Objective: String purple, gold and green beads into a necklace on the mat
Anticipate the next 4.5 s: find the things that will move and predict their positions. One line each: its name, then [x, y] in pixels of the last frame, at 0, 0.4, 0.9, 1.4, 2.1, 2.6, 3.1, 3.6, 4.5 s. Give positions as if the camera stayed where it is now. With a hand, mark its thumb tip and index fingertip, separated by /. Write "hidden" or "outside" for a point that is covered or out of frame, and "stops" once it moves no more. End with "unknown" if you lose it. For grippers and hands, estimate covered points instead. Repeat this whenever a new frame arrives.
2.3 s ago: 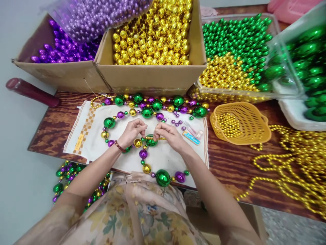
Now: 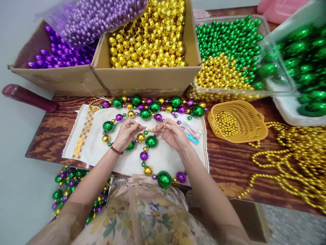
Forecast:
pink thread snips: [192, 131] [192, 131] [192, 131] [195, 132] [196, 129] [156, 130] [153, 131] [154, 132] [196, 131]
left hand: [140, 123]/[136, 126] [147, 129]/[143, 129] [150, 123]/[144, 123] [148, 121]/[142, 122] [148, 120]/[143, 121] [148, 119]/[143, 121] [150, 119]/[144, 121] [150, 118]/[144, 121] [170, 149]/[173, 143]
right hand: [165, 125]/[165, 126] [151, 124]/[151, 126] [193, 128]/[191, 127] [200, 128]/[196, 124] [197, 130]/[197, 131] [159, 132]/[155, 129] [154, 132]/[152, 135] [154, 132]/[152, 135] [191, 139]/[192, 137]

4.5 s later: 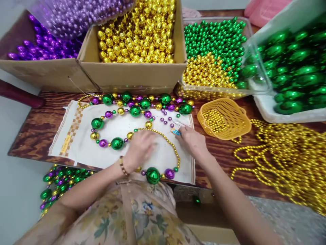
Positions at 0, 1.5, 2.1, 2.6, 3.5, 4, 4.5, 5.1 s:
purple, gold and green bead necklace: [133, 142] [142, 133] [141, 133] [142, 132] [146, 136] [147, 138] stops
pink thread snips: [182, 127] hidden hidden hidden hidden hidden [191, 121] [191, 121]
blue lighter: [176, 133] hidden hidden [154, 101] [155, 100] [154, 99] stops
left hand: [156, 144]/[159, 139] [139, 111]/[138, 109] [140, 110]/[139, 110] [143, 101]/[140, 101] [146, 91]/[147, 92] [146, 90]/[146, 92] [146, 91]/[145, 93] [145, 92]/[144, 96]
right hand: [178, 135]/[180, 134] [141, 99]/[146, 106] [141, 101]/[146, 107] [145, 103]/[149, 102] [155, 87]/[152, 100] [155, 89]/[150, 97] [155, 91]/[150, 97] [152, 91]/[149, 99]

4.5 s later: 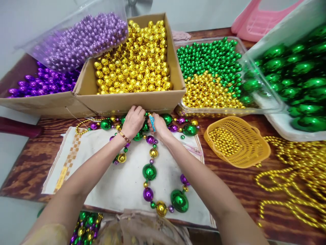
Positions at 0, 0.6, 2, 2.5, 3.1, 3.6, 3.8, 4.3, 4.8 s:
purple, gold and green bead necklace: [149, 169] [149, 170] [152, 160] [151, 161] [144, 165] [140, 164] stops
blue lighter: [152, 122] [151, 124] [155, 118] [154, 122] [164, 119] hidden hidden hidden hidden
left hand: [144, 115]/[143, 117] [143, 117]/[142, 120] [144, 119]/[143, 117] [139, 109]/[144, 118] [148, 110]/[147, 127] [151, 108]/[148, 125] [152, 108]/[147, 125] [150, 108]/[146, 124] [149, 108]/[145, 125]
right hand: [153, 114]/[149, 121] [150, 114]/[148, 123] [148, 119]/[151, 122] [144, 119]/[148, 123] [159, 121]/[159, 123] [157, 113]/[158, 126] [157, 113]/[157, 125] stops

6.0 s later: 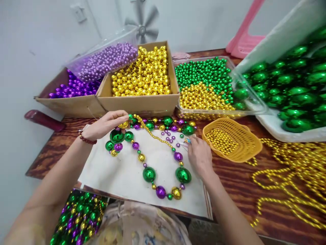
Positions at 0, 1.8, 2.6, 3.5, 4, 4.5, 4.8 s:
purple, gold and green bead necklace: [142, 157] hidden [73, 219] [62, 218] outside [40, 240] [43, 235]
left hand: [129, 117]/[128, 123] [70, 197]/[77, 184] [28, 225]/[40, 205] [9, 237]/[15, 236] unknown

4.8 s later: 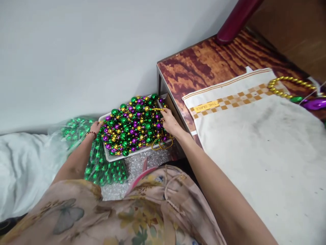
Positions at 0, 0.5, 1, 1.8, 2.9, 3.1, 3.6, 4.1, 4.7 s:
purple, gold and green bead necklace: [132, 120] [136, 121] [154, 121] hidden hidden hidden hidden hidden hidden
left hand: [103, 122]/[101, 124] [106, 123]/[101, 124] [192, 113]/[196, 101] [321, 124]/[306, 129] unknown
right hand: [162, 123]/[157, 111] [165, 135]/[160, 126] [188, 176]/[181, 163] [246, 214]/[230, 198] outside outside unknown

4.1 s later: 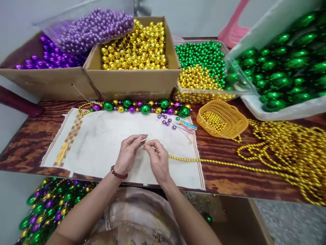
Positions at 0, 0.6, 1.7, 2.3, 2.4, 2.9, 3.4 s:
long strand of small gold beads: [285, 157] [292, 157] [299, 163] [300, 163] [300, 163] [300, 163] [303, 162]
thin white string: [144, 140] [147, 146] [160, 144] [159, 144] [159, 142] [163, 143] [164, 140]
left hand: [144, 137]/[145, 138] [148, 140]/[148, 145] [161, 146]/[162, 144] [159, 144]/[160, 147] [160, 144]/[161, 147] [159, 142]/[158, 148] [159, 140]/[157, 145]
right hand: [147, 145]/[146, 149] [150, 152]/[148, 154] [162, 148]/[156, 139] [164, 144]/[158, 145] [162, 143]/[158, 144] [171, 137]/[169, 142] [173, 137]/[170, 138]

